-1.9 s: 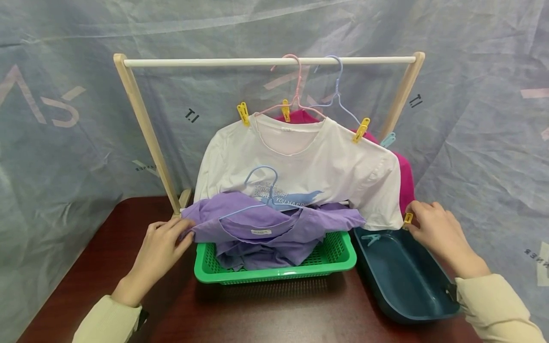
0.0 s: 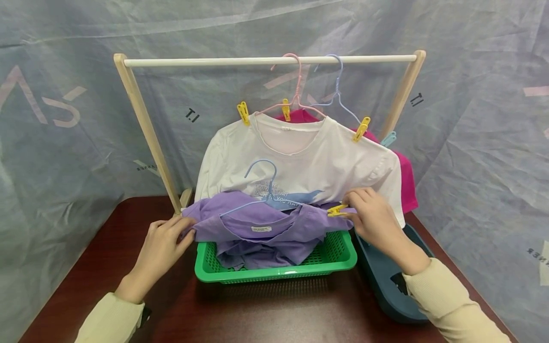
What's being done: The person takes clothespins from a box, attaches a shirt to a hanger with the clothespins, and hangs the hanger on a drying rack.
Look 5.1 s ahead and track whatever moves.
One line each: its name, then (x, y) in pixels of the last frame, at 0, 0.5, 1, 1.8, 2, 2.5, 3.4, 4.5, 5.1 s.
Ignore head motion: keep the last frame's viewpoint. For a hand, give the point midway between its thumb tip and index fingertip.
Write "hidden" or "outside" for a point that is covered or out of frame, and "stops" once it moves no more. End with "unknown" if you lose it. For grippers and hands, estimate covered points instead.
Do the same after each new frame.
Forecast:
right hand: (347, 209) (337, 207) (333, 207) (349, 207) (362, 209) (382, 224) (389, 238) (377, 238) (372, 239)

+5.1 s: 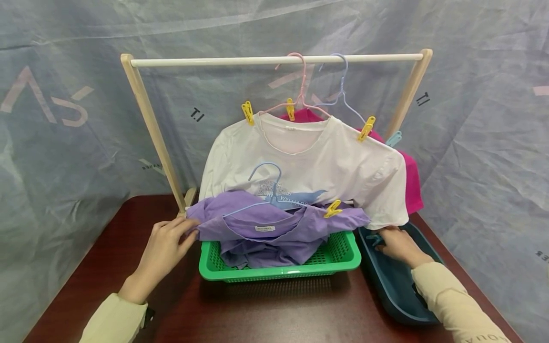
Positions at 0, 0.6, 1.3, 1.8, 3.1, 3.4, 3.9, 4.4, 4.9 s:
light blue clothespin: (376, 240) (376, 242) (378, 243) (383, 245) (396, 242) (391, 237) (375, 223) (342, 224) (303, 228)
right hand: (376, 239) (378, 246) (376, 249) (381, 252) (399, 244) (395, 239) (379, 224) (346, 225) (304, 229)

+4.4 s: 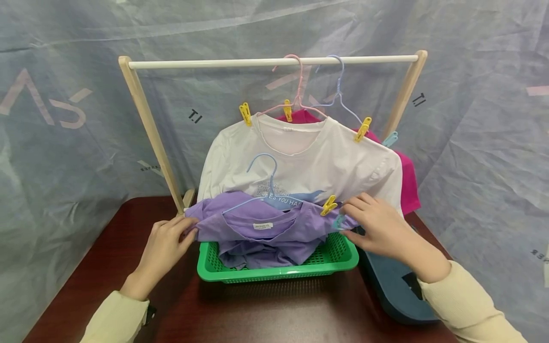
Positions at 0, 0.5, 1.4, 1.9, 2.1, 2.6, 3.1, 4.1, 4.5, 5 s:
light blue clothespin: (338, 223) (299, 227) (246, 218) (225, 208) (217, 207) (210, 207) hidden hidden hidden hidden
purple T-shirt: (272, 231) (272, 230) (267, 243) (266, 242) (264, 241) (259, 240) (249, 243) (243, 242) (244, 242) (251, 243)
right hand: (343, 225) (302, 229) (248, 219) (227, 209) (219, 208) (209, 208) (202, 210) (200, 209) (205, 214) (207, 210)

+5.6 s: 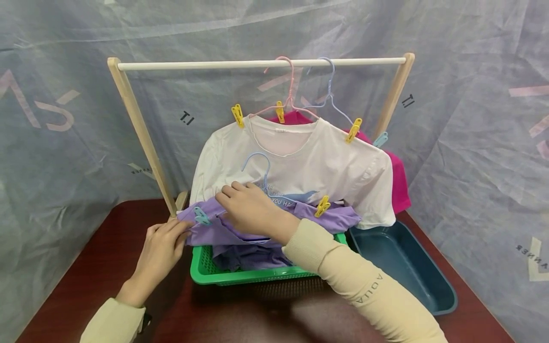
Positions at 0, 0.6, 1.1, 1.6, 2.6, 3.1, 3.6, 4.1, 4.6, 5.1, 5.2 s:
yellow clothespin: (323, 206) (323, 206) (323, 206) (323, 206) (323, 206) (325, 203) (326, 185) (317, 159) (308, 130) (299, 116) (299, 113)
light blue clothespin: (202, 216) (202, 216) (202, 216) (202, 216) (202, 216) (198, 213) (190, 195) (174, 168) (160, 145) (162, 128) (162, 126)
purple T-shirt: (262, 242) (265, 233) (266, 232) (266, 232) (265, 232) (265, 231) (263, 225) (258, 211) (256, 198) (254, 189) (253, 187)
light blue wire hanger: (266, 189) (264, 190) (266, 191) (265, 191) (265, 191) (265, 189) (260, 171) (246, 142) (231, 113) (230, 99) (230, 96)
left hand: (192, 231) (191, 231) (191, 231) (192, 231) (191, 231) (187, 225) (178, 205) (165, 179) (153, 159) (152, 144) (152, 141)
right hand: (224, 208) (266, 205) (304, 197) (331, 204) (336, 218) (337, 213) (338, 195) (332, 170) (327, 141) (318, 126) (316, 124)

